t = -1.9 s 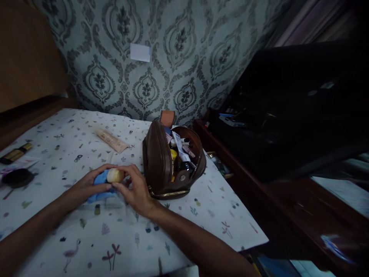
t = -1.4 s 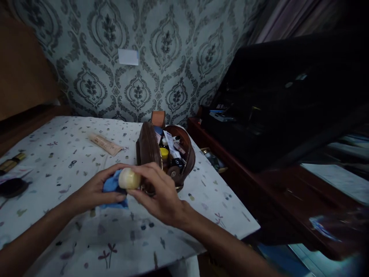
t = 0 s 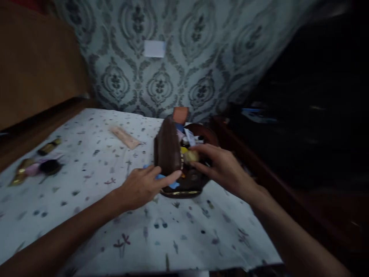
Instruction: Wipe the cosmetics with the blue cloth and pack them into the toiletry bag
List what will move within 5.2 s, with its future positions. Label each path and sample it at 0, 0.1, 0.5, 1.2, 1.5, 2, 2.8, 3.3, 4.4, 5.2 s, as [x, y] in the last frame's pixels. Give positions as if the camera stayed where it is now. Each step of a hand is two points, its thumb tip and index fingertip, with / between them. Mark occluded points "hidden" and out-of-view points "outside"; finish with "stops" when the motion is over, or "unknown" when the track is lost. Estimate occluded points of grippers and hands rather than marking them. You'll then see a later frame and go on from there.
small cream-colored jar: [191, 156] [193, 158] [192, 160] [189, 163] [188, 164] [186, 165] [186, 165] hidden hidden [189, 166]
right hand: [192, 161]/[189, 152] [194, 162]/[189, 153] [192, 165]/[187, 157] [193, 163]/[188, 164] [190, 164]/[188, 163] [194, 179]/[199, 184] [204, 179]/[198, 184] [187, 163]/[182, 167] unknown

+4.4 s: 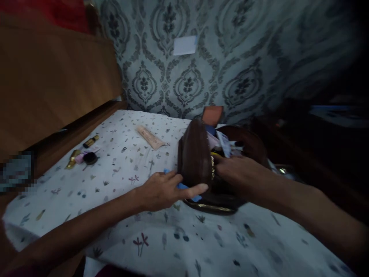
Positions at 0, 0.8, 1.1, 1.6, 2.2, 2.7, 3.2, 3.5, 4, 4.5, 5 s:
blue cloth: [183, 189] [181, 192] [175, 199] [141, 160] [125, 150] [115, 142] [123, 138] [118, 146] [124, 151] [123, 150] [138, 160]
gold-capped foundation bottle with black collar: [91, 142] [91, 142] [91, 142] [91, 142] [105, 140] [117, 139] [126, 145] [131, 147] [139, 152] [134, 152] [151, 157]
left hand: [178, 187]/[203, 184] [174, 189]/[200, 188] [167, 191]/[187, 186] [137, 163]/[142, 155] unknown

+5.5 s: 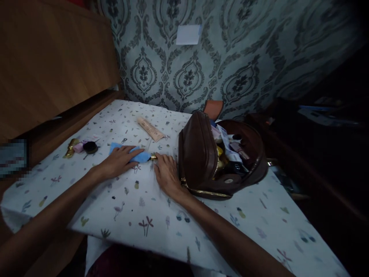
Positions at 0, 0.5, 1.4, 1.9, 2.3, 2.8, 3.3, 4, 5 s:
blue cloth: [137, 155] [143, 156] [147, 157] [145, 156] [140, 149] [145, 156] [141, 151] [142, 157] [135, 162]
left hand: [138, 160]/[144, 150] [153, 159]/[149, 160] [145, 159]/[150, 153] [148, 159]/[146, 161] [144, 146]/[142, 159] [150, 164]/[147, 164] [144, 152]/[143, 157] [151, 165]/[149, 152] [147, 151]/[144, 159]
right hand: [155, 164]/[153, 155] [153, 165]/[153, 163] [156, 161]/[153, 162] [153, 160]/[153, 163] [154, 157]/[155, 164] [150, 158]/[152, 160] [150, 157]/[151, 158] [151, 158]/[154, 154] [157, 154]/[158, 154]

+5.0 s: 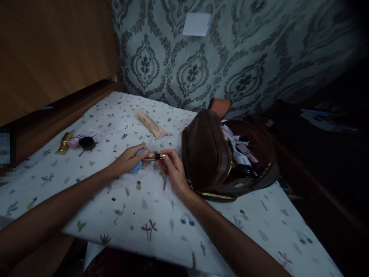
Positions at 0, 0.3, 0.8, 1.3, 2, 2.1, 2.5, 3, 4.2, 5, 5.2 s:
left hand: [151, 151]/[147, 158] [151, 151]/[148, 157] [150, 150]/[148, 154] [150, 151]/[149, 152] [150, 152]/[148, 152] [150, 151]/[148, 152] [149, 152]/[148, 151] [149, 151]/[148, 151] [149, 152]/[147, 150] stops
right hand: [163, 154]/[162, 153] [161, 155]/[161, 151] [161, 154]/[165, 152] [163, 152]/[165, 161] [170, 150]/[162, 162] [171, 150]/[161, 158] [160, 156]/[163, 159] [162, 154]/[162, 153] [159, 155]/[162, 161] [166, 152]/[161, 160] [158, 156]/[162, 154]

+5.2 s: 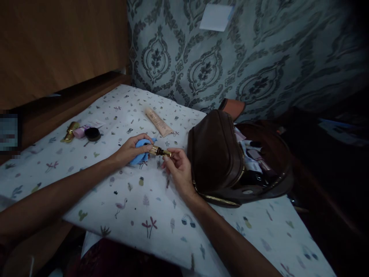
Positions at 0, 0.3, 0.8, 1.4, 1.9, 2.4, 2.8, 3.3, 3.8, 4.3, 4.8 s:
blue cloth: [140, 152] [140, 152] [143, 152] [149, 163] [147, 177] [196, 204] [215, 194] [223, 171] [229, 173] [230, 173] [226, 172]
gold-capped foundation bottle with black collar: [159, 152] [159, 153] [159, 154] [162, 159] [165, 167] [235, 210] [265, 231] outside [238, 156] [231, 155] [247, 164]
left hand: [155, 146]/[152, 144] [156, 147]/[152, 144] [156, 148]/[154, 148] [161, 165]/[159, 161] [170, 152]/[159, 164] [240, 176]/[210, 184] [241, 189]/[241, 187] [226, 182]/[244, 178] [230, 182]/[247, 180] [224, 180]/[262, 182] [226, 180]/[246, 179]
right hand: [165, 153]/[168, 152] [173, 150]/[166, 157] [166, 153]/[167, 165] [164, 155]/[164, 154] [167, 170]/[170, 165] [260, 239]/[259, 224] [274, 243]/[281, 232] outside [242, 159]/[235, 153] [235, 155]/[228, 152] [234, 159]/[224, 155]

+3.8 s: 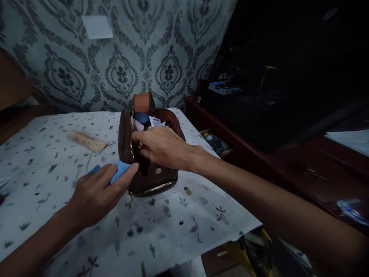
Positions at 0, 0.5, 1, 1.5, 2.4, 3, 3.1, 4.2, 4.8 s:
blue cloth: [119, 170] [119, 170] [119, 170] [119, 170] [60, 174] outside outside [15, 189] [23, 175]
gold-capped foundation bottle with black collar: [140, 146] [139, 146] [141, 152] [143, 160] hidden hidden hidden hidden hidden
shiny gold cosmetic tube: outside outside outside outside outside hidden hidden [22, 192] [20, 181]
round black jar: outside outside outside outside outside outside [11, 195] [43, 182] [32, 186]
small pink sachet: outside outside outside outside outside outside outside [33, 168] [22, 171]
left hand: [126, 177]/[137, 167] [125, 177]/[141, 164] [124, 177]/[136, 167] [125, 178]/[137, 166] [44, 180]/[55, 171] outside outside [31, 175]/[25, 186] [32, 172]/[29, 154]
right hand: [142, 148]/[138, 145] [141, 146]/[136, 145] [145, 148]/[139, 148] [156, 147]/[151, 152] [92, 214]/[81, 217] [84, 209]/[81, 215] [84, 209]/[81, 214] [84, 210]/[79, 216] [85, 208]/[83, 199]

